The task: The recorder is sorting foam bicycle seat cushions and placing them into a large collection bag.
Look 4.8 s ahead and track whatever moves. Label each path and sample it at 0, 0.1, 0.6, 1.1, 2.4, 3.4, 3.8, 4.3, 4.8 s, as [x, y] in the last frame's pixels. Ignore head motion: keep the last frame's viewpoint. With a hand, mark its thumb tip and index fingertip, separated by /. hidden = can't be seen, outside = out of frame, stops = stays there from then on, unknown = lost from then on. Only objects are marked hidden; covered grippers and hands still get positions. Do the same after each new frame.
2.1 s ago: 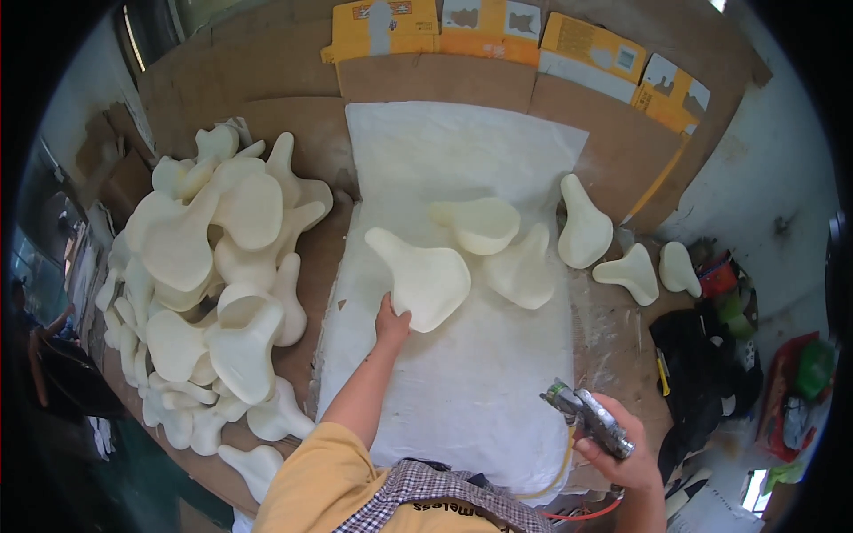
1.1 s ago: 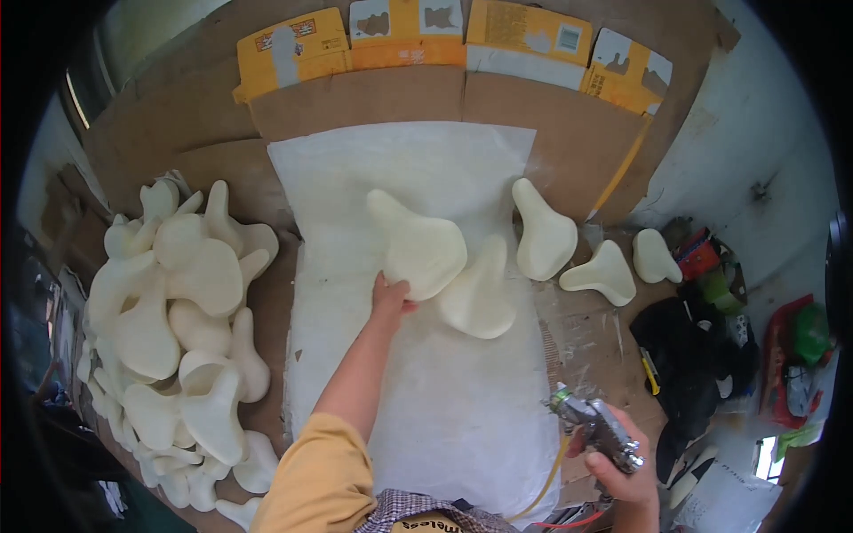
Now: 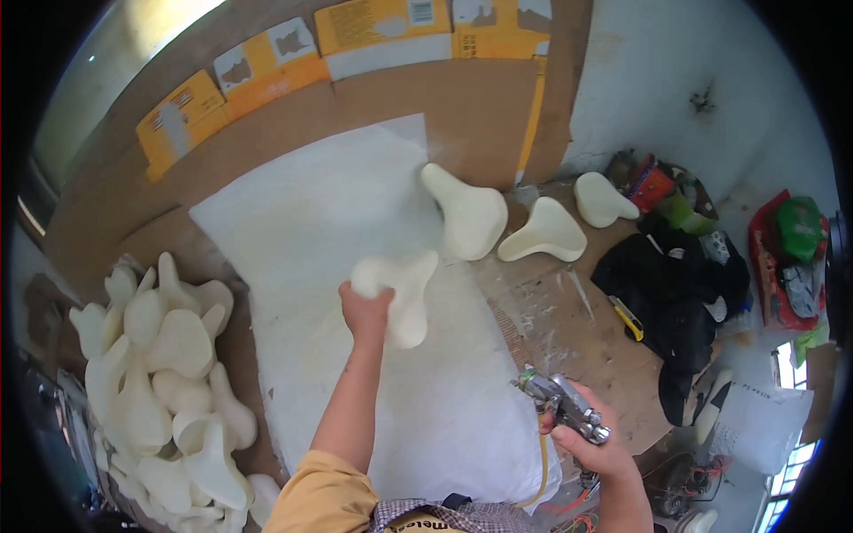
metal spray gun: [565, 404] [556, 408] [589, 483] [645, 504] [664, 300] [699, 329] [674, 370] [607, 347] [613, 336]
foam seat cushion: [399, 293] [405, 319] [431, 352] [252, 299] hidden hidden hidden hidden hidden
foam seat cushion: [469, 216] [469, 216] [469, 216] [469, 216] [198, 193] hidden hidden hidden hidden
foam seat cushion: [548, 232] [548, 232] [548, 232] [548, 232] [548, 232] [488, 233] [406, 240] hidden hidden
left hand: [384, 288]/[357, 280] [405, 338]/[376, 305] [401, 361]/[392, 356] [263, 351]/[270, 339] [244, 245]/[251, 242] [463, 249]/[450, 242] [376, 257]/[370, 254] [476, 178]/[471, 183] [558, 200]/[551, 204]
right hand: [553, 434]/[558, 388] [550, 437]/[550, 391] [580, 493]/[589, 441] [627, 512]/[637, 459] [656, 333]/[645, 302] [690, 366]/[676, 334] [658, 404]/[651, 367] [596, 361]/[586, 359] [610, 355]/[593, 359]

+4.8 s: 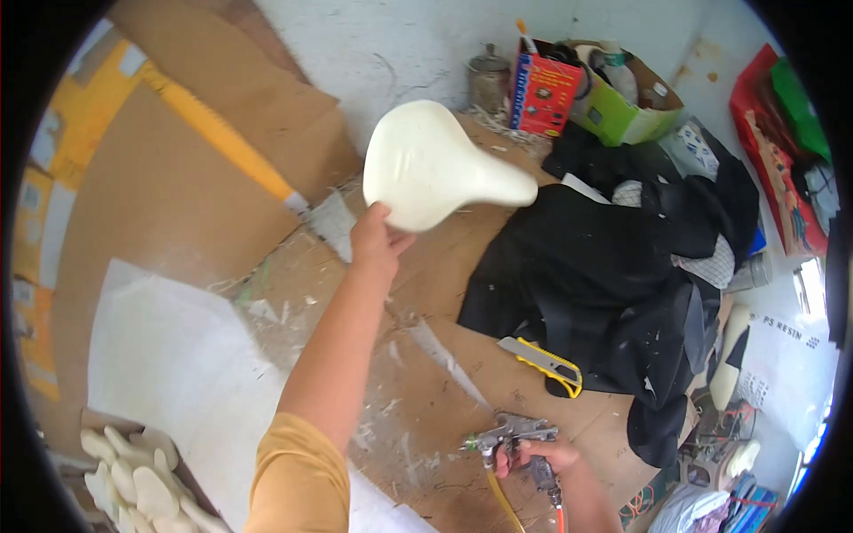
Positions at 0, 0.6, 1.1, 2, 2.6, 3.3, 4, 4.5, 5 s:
metal spray gun: [514, 436] outside hidden [502, 469] stops
foam seat cushion: [433, 167] [197, 527] outside hidden hidden hidden hidden hidden hidden
thin white sheet: hidden hidden hidden hidden hidden hidden hidden [483, 326] [543, 383]
left hand: [383, 206]/[387, 209] [206, 493]/[212, 481] [225, 522]/[230, 509] outside outside outside/[367, 525] [383, 508]/[361, 497] outside outside
right hand: [525, 446]/[502, 448] outside outside [524, 463]/[526, 440] [618, 518]/[620, 513] [533, 395]/[535, 382] [511, 346]/[507, 345] [496, 347]/[491, 340] [553, 398]/[556, 394]

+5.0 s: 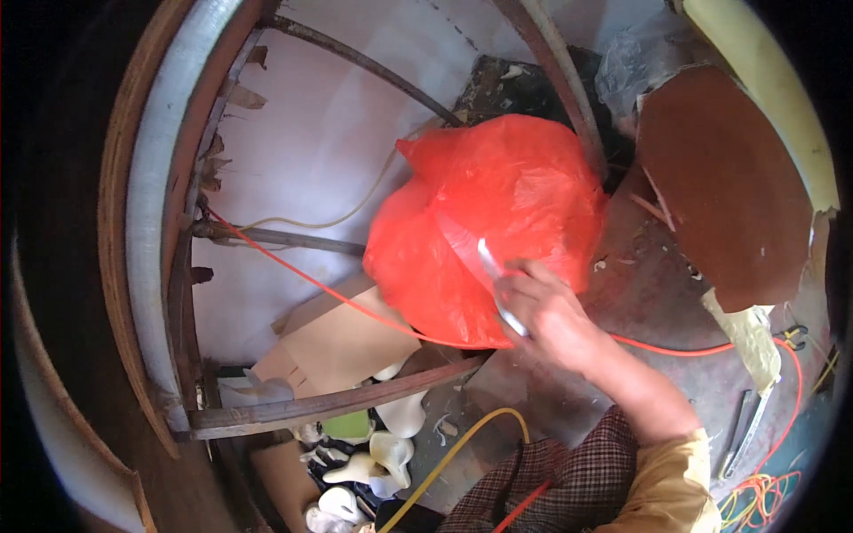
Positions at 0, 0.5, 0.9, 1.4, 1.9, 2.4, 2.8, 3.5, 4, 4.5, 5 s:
thin white sheet: [498, 286] [546, 277] [546, 277] [602, 379] hidden hidden [137, 521] [147, 488] [152, 466] [190, 467] [198, 482]
thin white sheet: hidden hidden hidden [533, 188] hidden hidden [154, 405] stops
left hand: [192, 488]/[185, 472] [186, 506]/[181, 493] [184, 519]/[181, 508] [171, 458]/[175, 444] [155, 482]/[153, 468] outside outside/[140, 516] [138, 490]/[141, 492] [150, 500]/[156, 494] [190, 489]/[197, 482] [207, 471]/[219, 474]
right hand: [513, 317]/[508, 305] [471, 247]/[460, 229] [460, 252]/[461, 248] [649, 278]/[634, 279] unknown

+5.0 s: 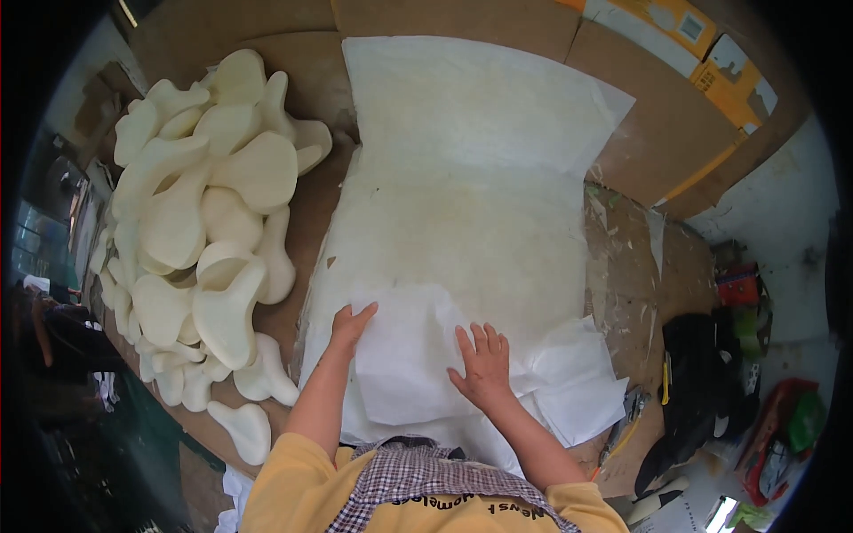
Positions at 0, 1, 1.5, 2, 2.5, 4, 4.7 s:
thin white sheet: [411, 353] [475, 113] stops
thin white sheet: [573, 381] [573, 381] [573, 381] [573, 381] [573, 381] [434, 310] [462, 366]
thin white sheet: hidden hidden hidden hidden hidden [604, 315] [628, 362]
left hand: [376, 311]/[371, 315] [400, 69]/[388, 76] [436, 70]/[438, 75] [423, 133]/[429, 141] [364, 194]/[363, 195] [354, 307]/[357, 304] [444, 409]/[446, 387]
right hand: [456, 368]/[466, 331] [578, 118]/[581, 123] [531, 79]/[522, 72] [525, 160]/[516, 158] [604, 344]/[611, 331] [643, 411]/[651, 406] [444, 377]/[449, 371]

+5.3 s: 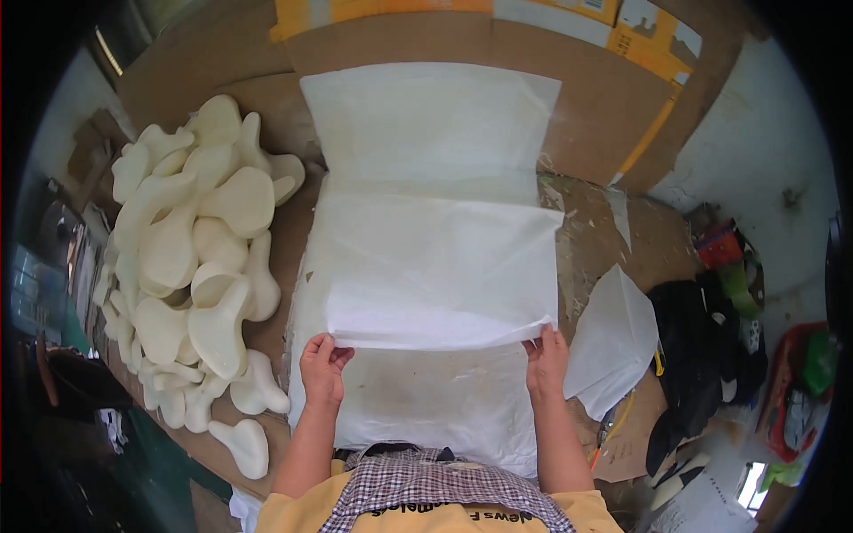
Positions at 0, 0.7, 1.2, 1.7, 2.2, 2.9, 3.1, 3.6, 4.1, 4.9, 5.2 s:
thin white sheet: [443, 276] [447, 369] [417, 249] [432, 250] [416, 259] [414, 253] [415, 245] stops
thin white sheet: [613, 341] [613, 341] [613, 341] [613, 341] [613, 341] [613, 341] [613, 341] [613, 341] [509, 362] [407, 376] [406, 369]
left hand: [327, 338]/[328, 336] [372, 318]/[369, 319] [349, 197]/[344, 200] [412, 227]/[409, 205] [341, 265]/[324, 256] [332, 293]/[321, 289] [375, 240]/[360, 215] [348, 301]/[329, 280] [462, 362]/[466, 341] [329, 367]/[332, 355] [328, 341]/[327, 334]
right hand: [547, 326]/[542, 320] [520, 331]/[523, 331] [493, 232]/[500, 242] [423, 232]/[423, 210] [491, 258]/[510, 246] [493, 310]/[509, 286] [436, 264]/[444, 236] [568, 344]/[585, 317] [506, 362]/[504, 355] [485, 353]/[488, 355] [487, 350]/[490, 354]

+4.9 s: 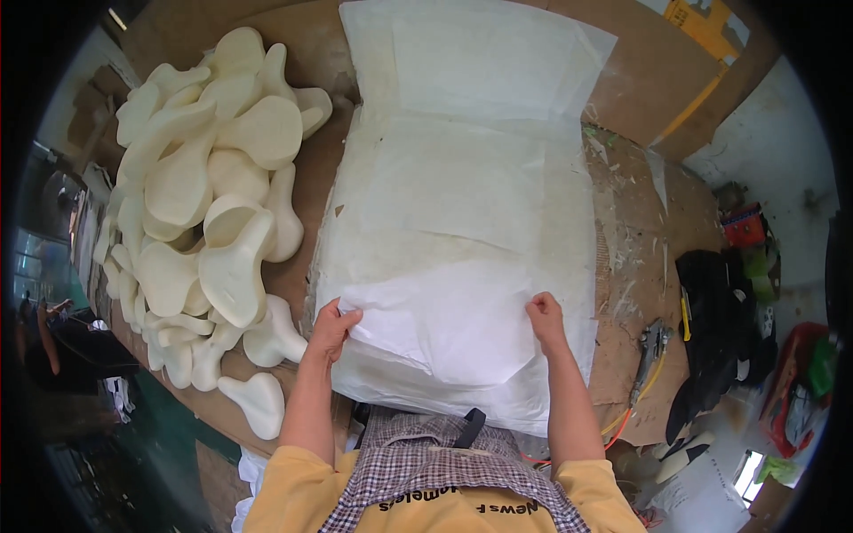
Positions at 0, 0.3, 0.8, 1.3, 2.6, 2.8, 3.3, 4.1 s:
thin white sheet: [443, 322] [440, 315] [443, 315] [440, 312] [429, 326] [425, 324] [434, 325] hidden
left hand: [361, 311]/[362, 298] [357, 283]/[355, 276] [363, 323]/[362, 309] [349, 323]/[340, 316] [340, 347]/[326, 335] [334, 349]/[326, 332] [409, 335]/[377, 317] [364, 510]/[358, 512]
right hand: [525, 302]/[527, 304] [527, 298]/[530, 303] [536, 302]/[539, 307] [535, 303]/[543, 305] [459, 386]/[453, 368] [465, 396]/[462, 392] [469, 378]/[456, 353] [461, 401]/[436, 386]

